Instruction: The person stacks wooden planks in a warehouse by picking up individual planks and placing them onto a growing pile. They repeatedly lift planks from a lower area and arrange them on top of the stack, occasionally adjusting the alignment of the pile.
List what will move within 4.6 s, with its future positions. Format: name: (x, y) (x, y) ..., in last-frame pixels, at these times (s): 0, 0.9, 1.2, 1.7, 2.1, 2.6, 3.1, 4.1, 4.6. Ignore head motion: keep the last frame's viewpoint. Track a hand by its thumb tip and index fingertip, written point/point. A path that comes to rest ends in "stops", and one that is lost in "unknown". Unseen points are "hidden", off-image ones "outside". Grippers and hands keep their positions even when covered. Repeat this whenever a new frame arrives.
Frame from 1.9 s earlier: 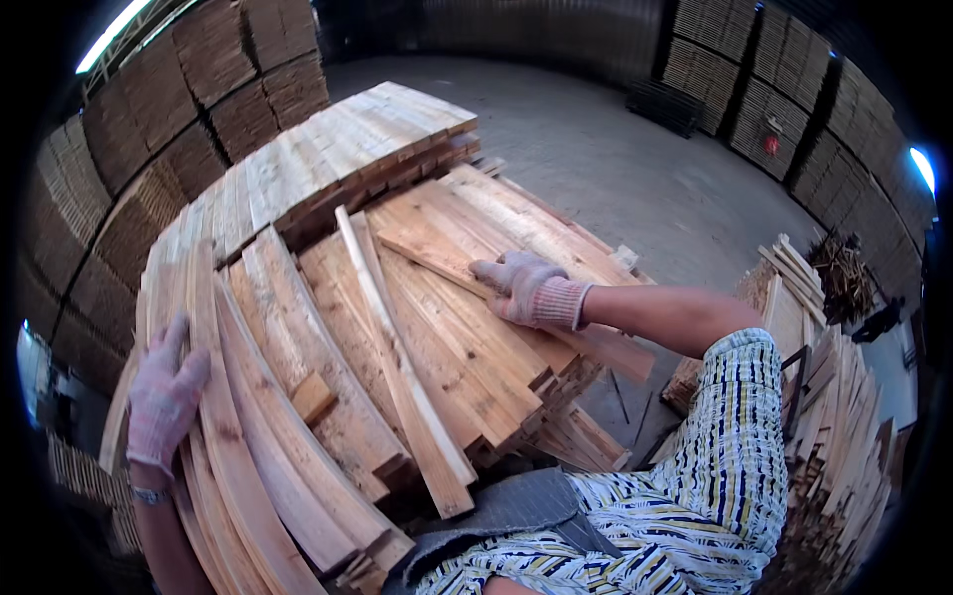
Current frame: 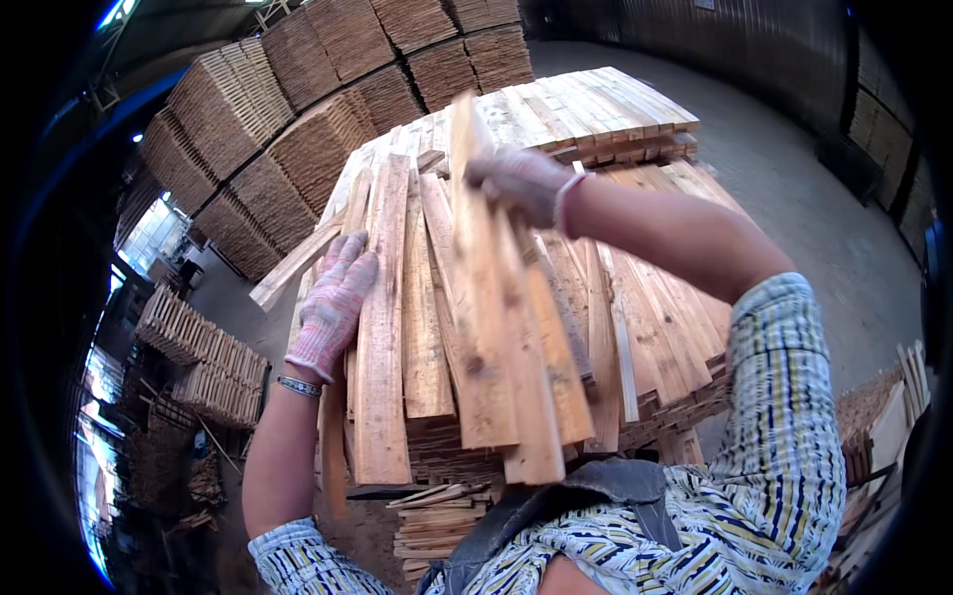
bunch of wooden planks: (503, 297) (709, 190) (710, 252) (754, 257) (765, 230) (765, 259) (755, 226) (755, 226) hidden
pair of thin wooden slats: (608, 335) (608, 335) (608, 335) (608, 335) (608, 335) (608, 335) (618, 296) (780, 402) (724, 394)
left hand: (378, 256)/(375, 230) (343, 263)/(345, 240) (331, 266)/(340, 242) (302, 294)/(304, 264) (308, 288)/(309, 262) (336, 272)/(338, 246) (360, 249)/(366, 232) (354, 238)/(370, 224) (349, 244)/(372, 240)
right hand: (484, 175)/(482, 168) (716, 197)/(722, 164) (724, 240)/(731, 222) (751, 227)/(751, 224) (765, 215)/(760, 192) (735, 207)/(747, 193) (608, 246)/(613, 247) (821, 366)/(842, 367) (779, 353)/(792, 361)

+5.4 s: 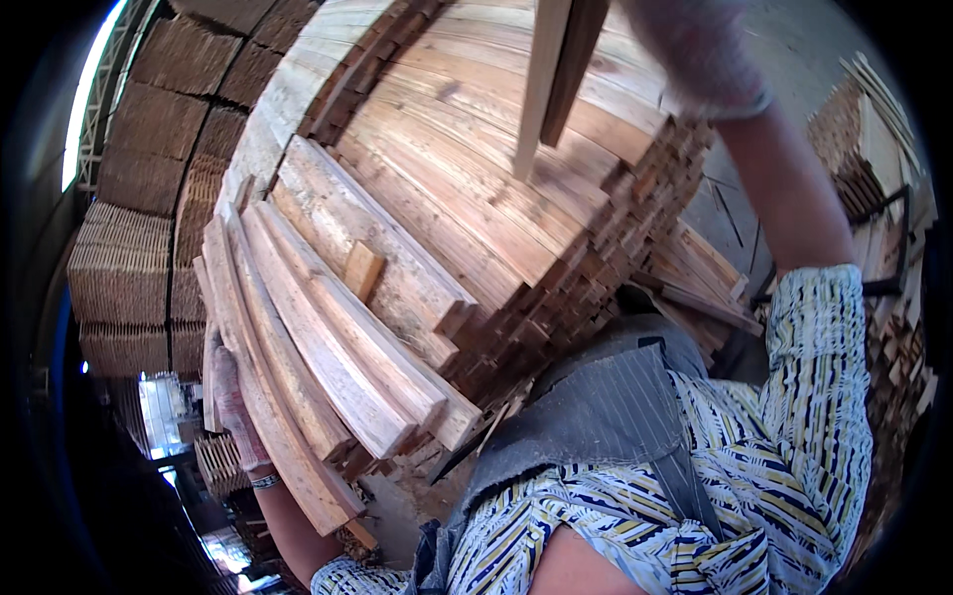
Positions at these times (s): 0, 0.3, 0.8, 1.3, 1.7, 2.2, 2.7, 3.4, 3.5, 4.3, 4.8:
pair of thin wooden slats: (563, 52) (559, 5) (493, 42) (410, 44) (377, 56) (337, 99) stops
bundle of wide wooden planks: (340, 330) (340, 330) (340, 330) (340, 330) (340, 330) (360, 305) (369, 231) (348, 1) (362, 15) (527, 99) (565, 171)
left hand: (216, 347)/(229, 312) (219, 354)/(225, 320) (230, 372)/(227, 344) (235, 385)/(235, 358) (242, 357)/(237, 337) (234, 335)/(239, 317) (239, 335)/(235, 318) (247, 323)/(238, 308) (248, 322)/(239, 307) (237, 341)/(235, 320) (229, 336)/(230, 315)

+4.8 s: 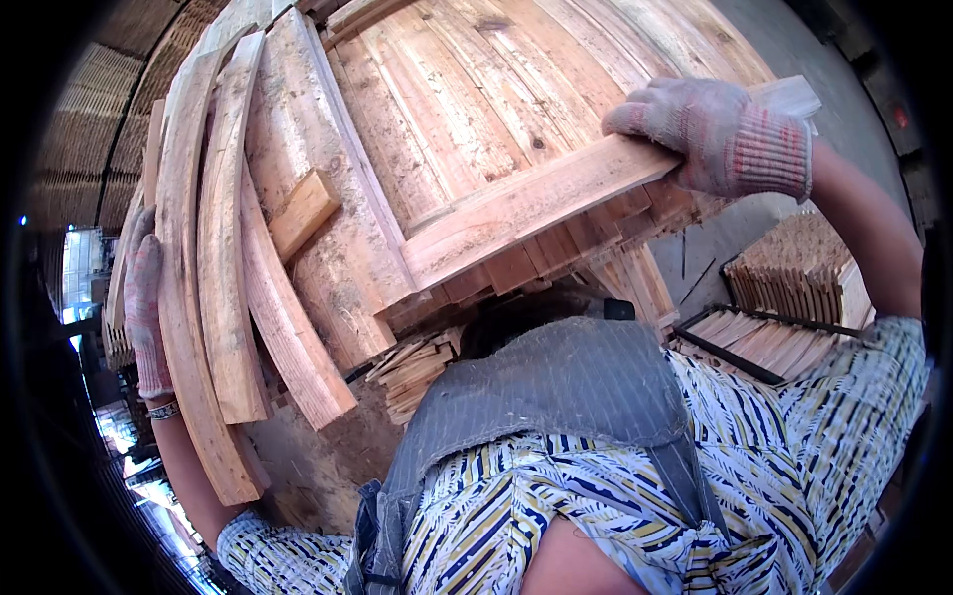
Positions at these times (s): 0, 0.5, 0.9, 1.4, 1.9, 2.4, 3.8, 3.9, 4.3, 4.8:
bundle of wide wooden planks: (588, 181) (413, 366) stops
pinkish wooden plank: hidden (679, 62) (399, 136) (360, 159) stops
small bunch of wooden planks: hidden hidden (267, 209) (267, 209) (261, 200) (328, 150) outside stops
long wooden plank: (182, 275) (182, 275) (182, 275) (182, 275) (201, 268) (276, 231) (354, 209) (354, 209) (453, 95) (348, 160)
left hand: (146, 237)/(154, 207) (165, 238)/(164, 213) (173, 235)/(167, 209) (176, 235)/(168, 204) (170, 233)/(162, 205) (174, 235)/(164, 205) (185, 242)/(166, 209) stops
right hand: (669, 163)/(619, 123) outside (349, 96)/(369, 79) (198, 179)/(246, 94) (154, 191)/(225, 117) (233, 130)/(235, 128) (349, 102)/(400, 13) (325, 123)/(385, 41) (398, 13)/outside (374, 17)/outside

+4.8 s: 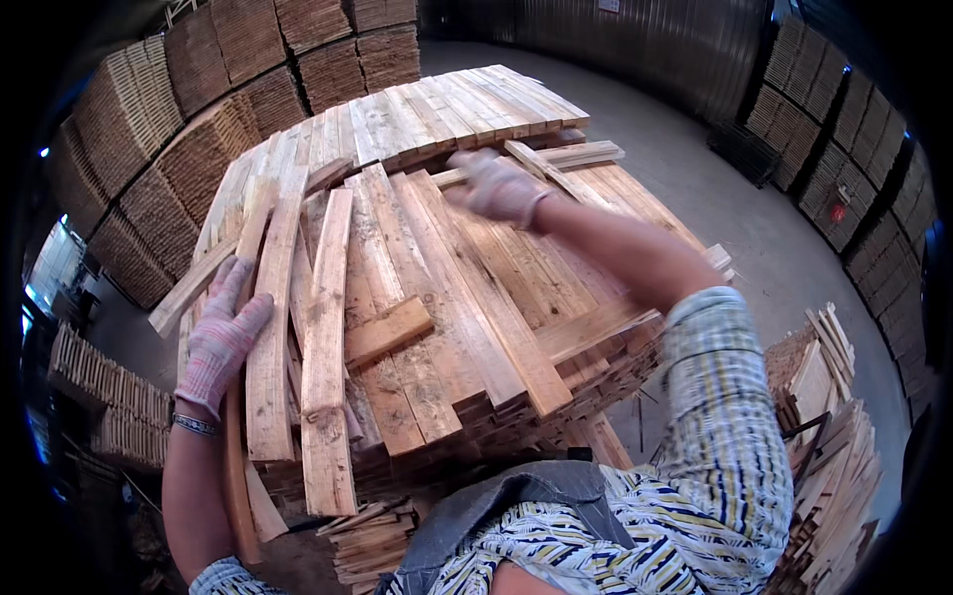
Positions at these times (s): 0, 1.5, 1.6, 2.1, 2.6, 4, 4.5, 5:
small bunch of wooden planks: (563, 186) (554, 260) (545, 255) (555, 247) (530, 230) hidden hidden hidden
orange-toned wooden plank: hidden hidden hidden hidden hidden (310, 304) (497, 251) (574, 205)
long narrow wooden plank: hidden hidden hidden hidden hidden (256, 406) (256, 401) (238, 391)
left hand: (265, 301)/(246, 264) (274, 299)/(251, 263) (272, 297)/(251, 262) (277, 297)/(257, 259) (257, 273)/(232, 235) (243, 302)/(213, 260) (245, 298)/(218, 264) (234, 300)/(218, 270)
right hand: (454, 199)/(469, 165) (532, 257)/(533, 221) (521, 249)/(522, 214) (523, 249)/(537, 213) (304, 267)/(332, 253) (327, 277)/(303, 254) (474, 229)/(479, 205) (562, 212)/(560, 160)

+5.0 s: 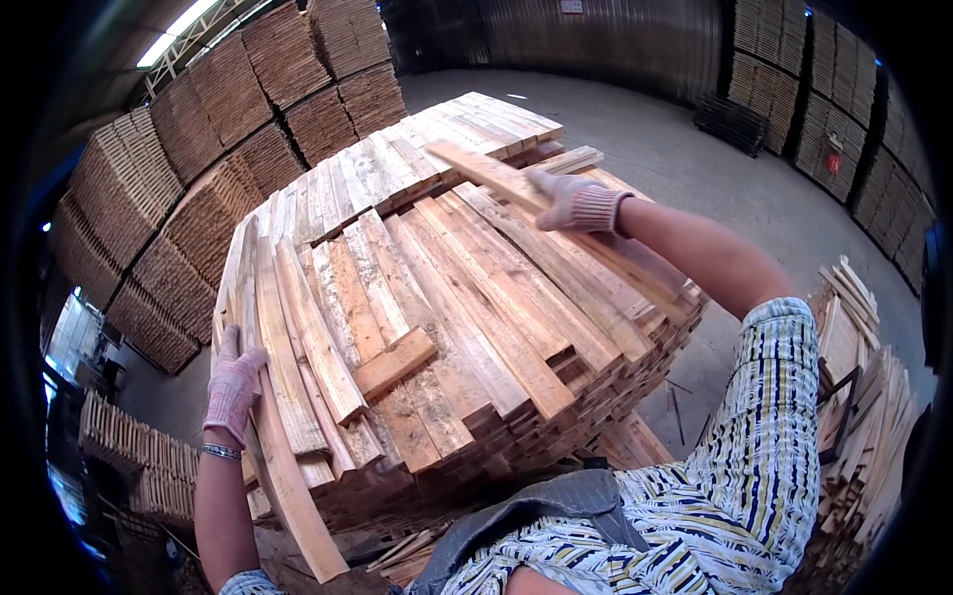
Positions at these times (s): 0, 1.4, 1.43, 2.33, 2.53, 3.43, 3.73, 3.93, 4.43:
orange-toned wooden plank: (558, 216) (372, 104) (385, 92) (619, 208) (593, 218) hidden hidden hidden hidden
long narrow wooden plank: (271, 431) outside outside hidden hidden hidden hidden hidden hidden
light wooden plank: hidden hidden hidden (283, 354) (283, 354) (283, 354) (277, 369) (284, 348) (462, 231)
tan wooden plank: hidden hidden hidden (312, 334) (312, 334) (333, 322) (308, 342) (319, 330) (456, 269)
left hand: (258, 349)/(239, 324) (355, 53)/(318, 10) (362, 64)/(316, 13) (261, 372)/(239, 356) (261, 371)/(246, 356) (269, 366)/(266, 349) (268, 359)/(256, 345) (266, 358)/(252, 341) (266, 368)/(250, 353)
right hand: (547, 224)/(538, 174) outside outside (593, 197)/(585, 170) (573, 207)/(567, 191) (287, 310)/(333, 303) (245, 364)/(291, 335) (256, 341)/(287, 331) (451, 242)/(457, 198)

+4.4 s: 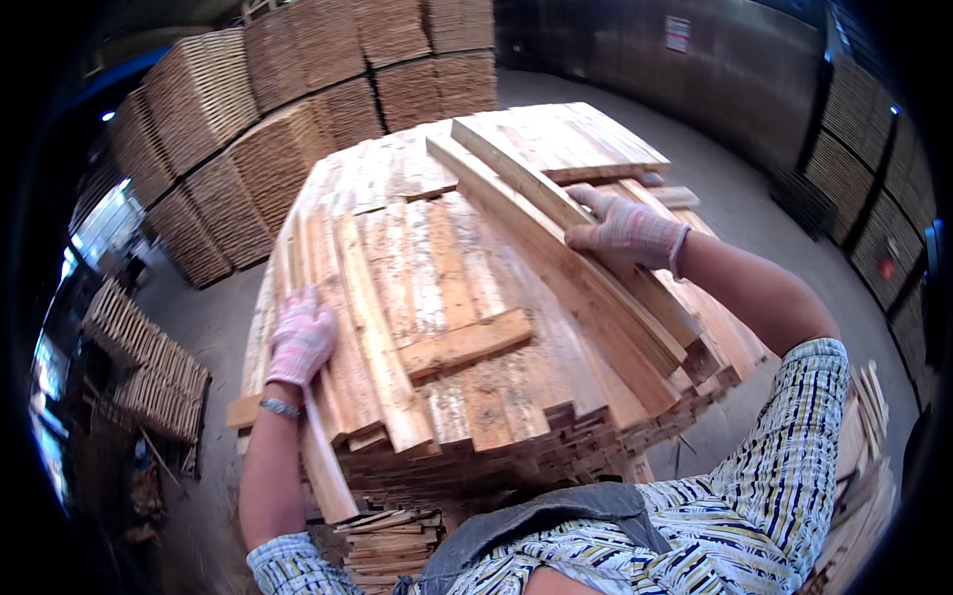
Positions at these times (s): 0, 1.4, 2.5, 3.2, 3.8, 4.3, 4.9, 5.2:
light wooden plank: (581, 231) (729, 253) hidden hidden hidden hidden hidden hidden
tan wooden plank: (563, 265) (589, 298) (589, 298) (748, 247) hidden hidden hidden hidden
pale narrow wooden slat: (543, 238) (513, 298) (513, 298) (513, 298) (513, 298) (573, 299) (662, 382) (657, 383)
left hand: (325, 308)/(310, 289) (294, 313)/(285, 296) (325, 302)/(308, 287) (305, 306)/(295, 289) (314, 311)/(301, 294) (315, 298)/(299, 282) (319, 290)/(304, 276) (301, 313)/(307, 293)
right hand: (567, 238)/(573, 199) (723, 247)/(717, 230) (576, 279)/(584, 228) (736, 245)/(734, 236) (562, 245)/(571, 212) (602, 209)/(602, 185) (739, 362)/(757, 363) (734, 369)/(743, 366)

